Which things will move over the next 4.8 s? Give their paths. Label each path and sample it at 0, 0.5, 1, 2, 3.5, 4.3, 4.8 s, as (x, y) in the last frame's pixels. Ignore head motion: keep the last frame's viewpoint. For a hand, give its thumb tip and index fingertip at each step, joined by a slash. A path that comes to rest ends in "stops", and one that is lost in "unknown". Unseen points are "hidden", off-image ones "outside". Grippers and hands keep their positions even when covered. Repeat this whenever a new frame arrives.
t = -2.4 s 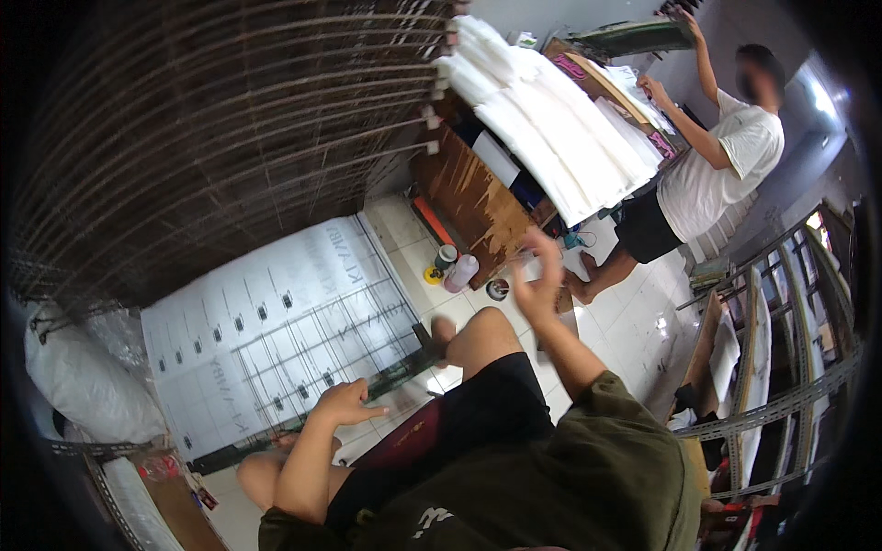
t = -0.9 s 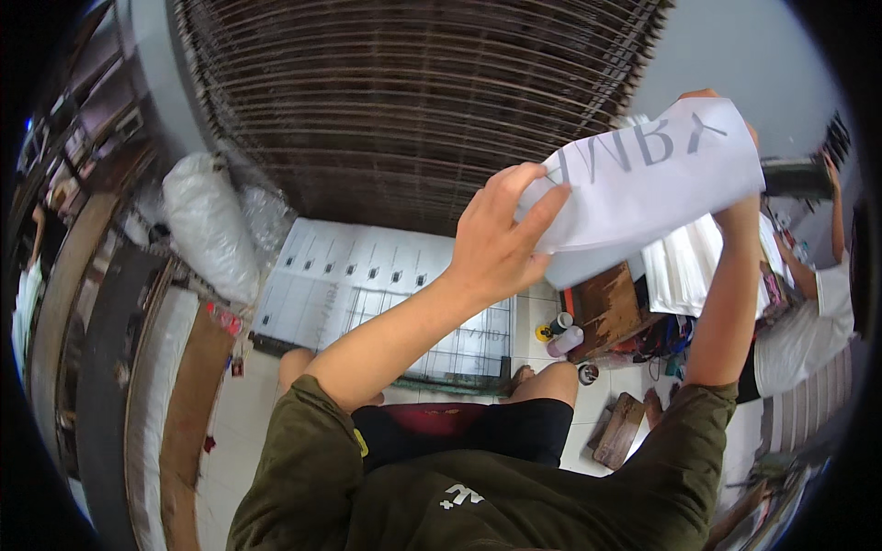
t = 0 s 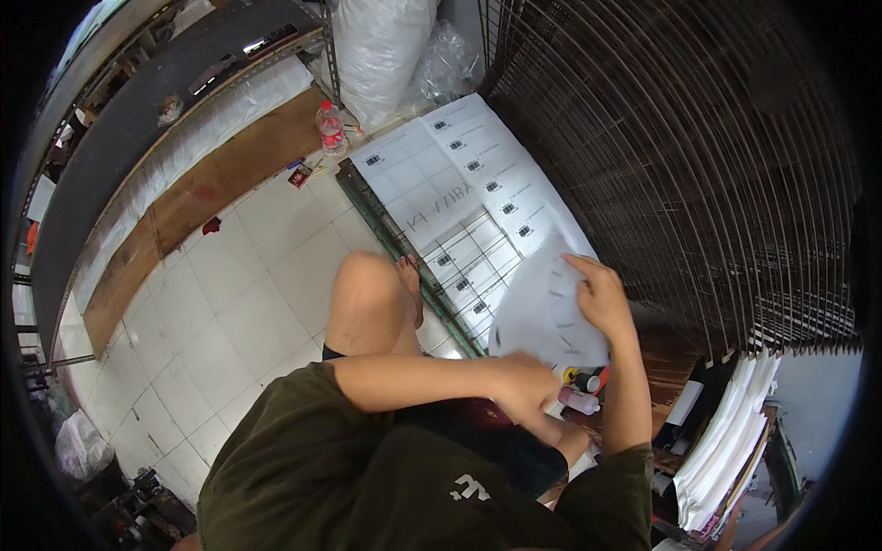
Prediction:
white KLAMBY printed sheet: (544, 310) (439, 170) (431, 202) stops
white KLAMBY printed sheet: hidden hidden hidden hidden (722, 509) (768, 456) (746, 440)
left hand: (548, 436)/(528, 408) (494, 410)/(497, 393) (540, 350)/(538, 348) (537, 348)/(535, 349) (501, 355)/(503, 331) (579, 384)/(602, 361) (731, 416)/(755, 413)
right hand: (587, 285)/(570, 259) (520, 192)/(514, 160) (472, 255)/(487, 238) (462, 258)/(479, 241) (685, 515)/(690, 521) (766, 489)/(776, 486) (794, 450)/(807, 416)

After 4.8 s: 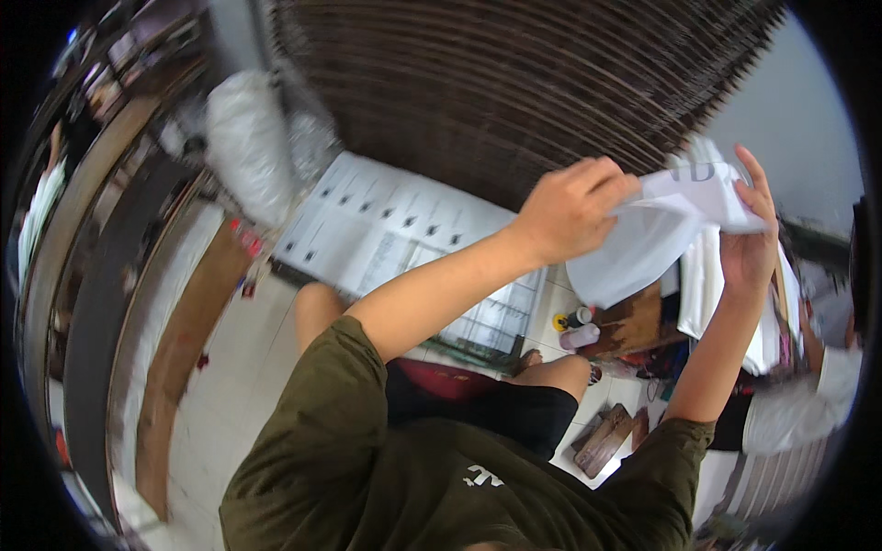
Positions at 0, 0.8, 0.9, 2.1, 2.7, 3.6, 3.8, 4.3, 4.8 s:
white KLAMBY printed sheet: (655, 220) (412, 250) (376, 256) stops
white KLAMBY printed sheet: hidden hidden hidden hidden hidden hidden hidden (760, 294) (760, 274)
left hand: (618, 216)/(633, 190) (427, 250)/(397, 232) (427, 270)/(394, 242) (462, 224)/(454, 227) (466, 228)/(460, 236) (491, 264)/(472, 251) (487, 273)/(466, 263) (490, 305)/(471, 297) (658, 268)/(680, 213)
right hand: (746, 186)/(732, 151) (433, 227)/(416, 214) (399, 238)/(375, 223) (423, 298)/(432, 281) (427, 299)/(436, 281) (495, 308)/(502, 284) (620, 289)/(635, 272) (769, 340)/(782, 332) (794, 283)/(790, 258)

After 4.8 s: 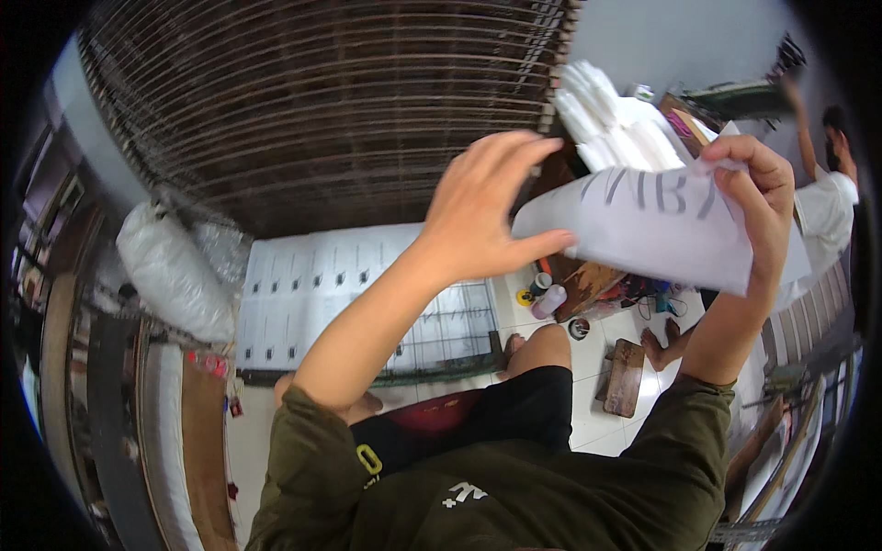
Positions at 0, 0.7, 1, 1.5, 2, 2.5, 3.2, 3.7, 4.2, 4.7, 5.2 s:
white KLAMBY printed sheet: (655, 227) (376, 299) (361, 345) (317, 311) (349, 336) stops
white KLAMBY printed sheet: hidden hidden hidden hidden hidden hidden hidden hidden (714, 198) (718, 197) (710, 128)
left hand: (552, 238)/(549, 171) (374, 283)/(367, 292) (408, 337)/(376, 323) (418, 341)/(403, 330) (420, 305)/(414, 292) (427, 306)/(420, 296) (422, 303)/(413, 298) (427, 307)/(404, 308) (423, 335)/(401, 339) (388, 359)/(371, 366) (443, 321)/(428, 308)
right hand: (715, 173)/(698, 151) (412, 271)/(396, 248) (356, 311)/(333, 307) (392, 284)/(381, 265) (407, 336)/(401, 318) (408, 334)/(400, 316) (407, 337)/(404, 317) (471, 306)/(468, 284) (719, 228)/(731, 226) (727, 201)/(751, 222) (745, 131)/(749, 125)

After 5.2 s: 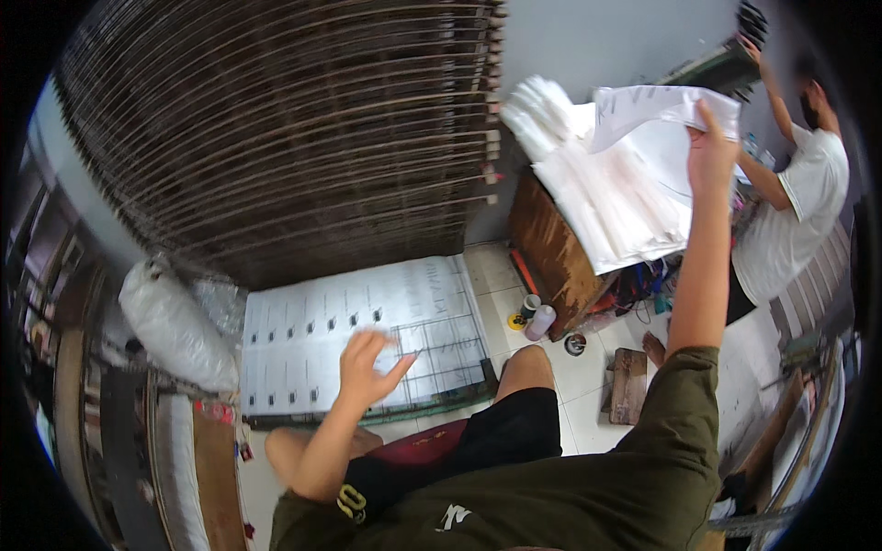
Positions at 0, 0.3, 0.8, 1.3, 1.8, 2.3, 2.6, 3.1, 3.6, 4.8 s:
white KLAMBY printed sheet: (661, 117) (550, 164) (346, 384) (314, 376) (342, 352) (377, 371) stops
left hand: (410, 357)/(394, 346) (443, 275)/(417, 207) (392, 331)/(373, 320) (431, 445)/(413, 434) (403, 380)/(393, 380) (402, 351)/(391, 351) (403, 349)/(392, 350) (402, 348)/(392, 349) (408, 356)/(400, 353) (402, 354)/(393, 336)
right hand: (702, 110)/(706, 102) (607, 93)/(599, 56) (365, 294)/(349, 278) (347, 353)/(331, 352) (414, 335)/(403, 315) (432, 365)/(427, 346) (435, 367)/(430, 347) (434, 368)/(428, 349) (438, 376)/(437, 356) (674, 128)/(675, 120)

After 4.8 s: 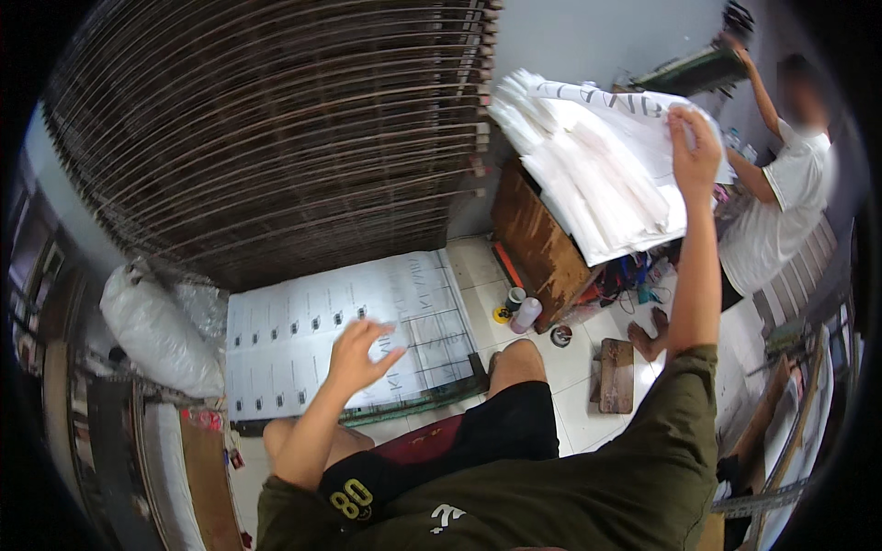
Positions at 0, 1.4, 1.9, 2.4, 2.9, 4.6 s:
white KLAMBY printed sheet: (634, 121) (317, 375) (360, 351) (386, 359) stops
left hand: (399, 351)/(389, 332) (412, 381)/(382, 371) (406, 361)/(395, 353) (407, 338)/(396, 337) (412, 339)/(401, 339) (643, 535)/(708, 529)
right hand: (674, 122)/(675, 115) (361, 349)/(337, 350) (441, 334)/(431, 317) (452, 359)/(446, 343) (448, 360)/(443, 343) (507, 346)/(505, 334)

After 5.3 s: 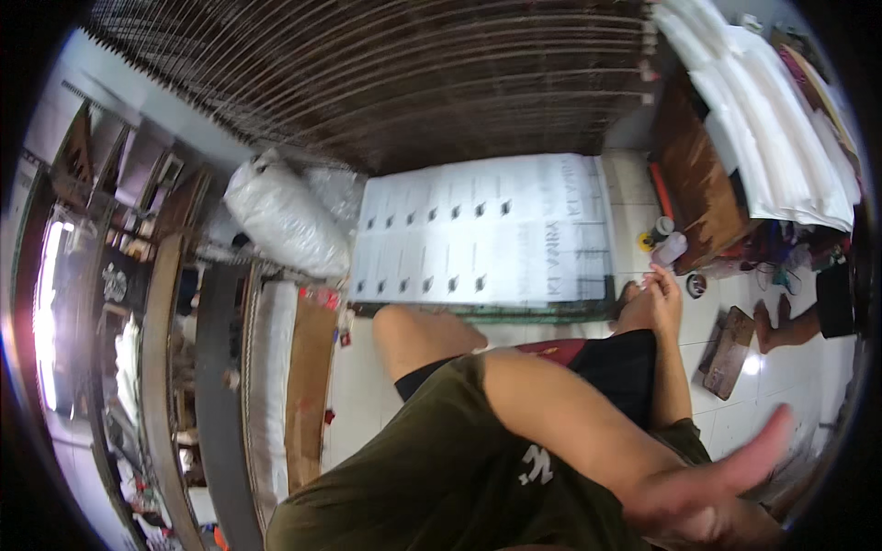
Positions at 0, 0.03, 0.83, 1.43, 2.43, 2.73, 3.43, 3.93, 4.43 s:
white KLAMBY printed sheet: hidden hidden hidden (569, 186) (502, 240) (540, 253) (557, 262) (549, 263) (547, 262)
left hand: (695, 491)/outside (686, 488)/outside (634, 327)/(619, 304) (573, 157)/(572, 169) (570, 295)/(557, 272) (567, 274)/(556, 257) (574, 266)/(561, 254) (576, 270)/(566, 257) (580, 280)/(567, 266)

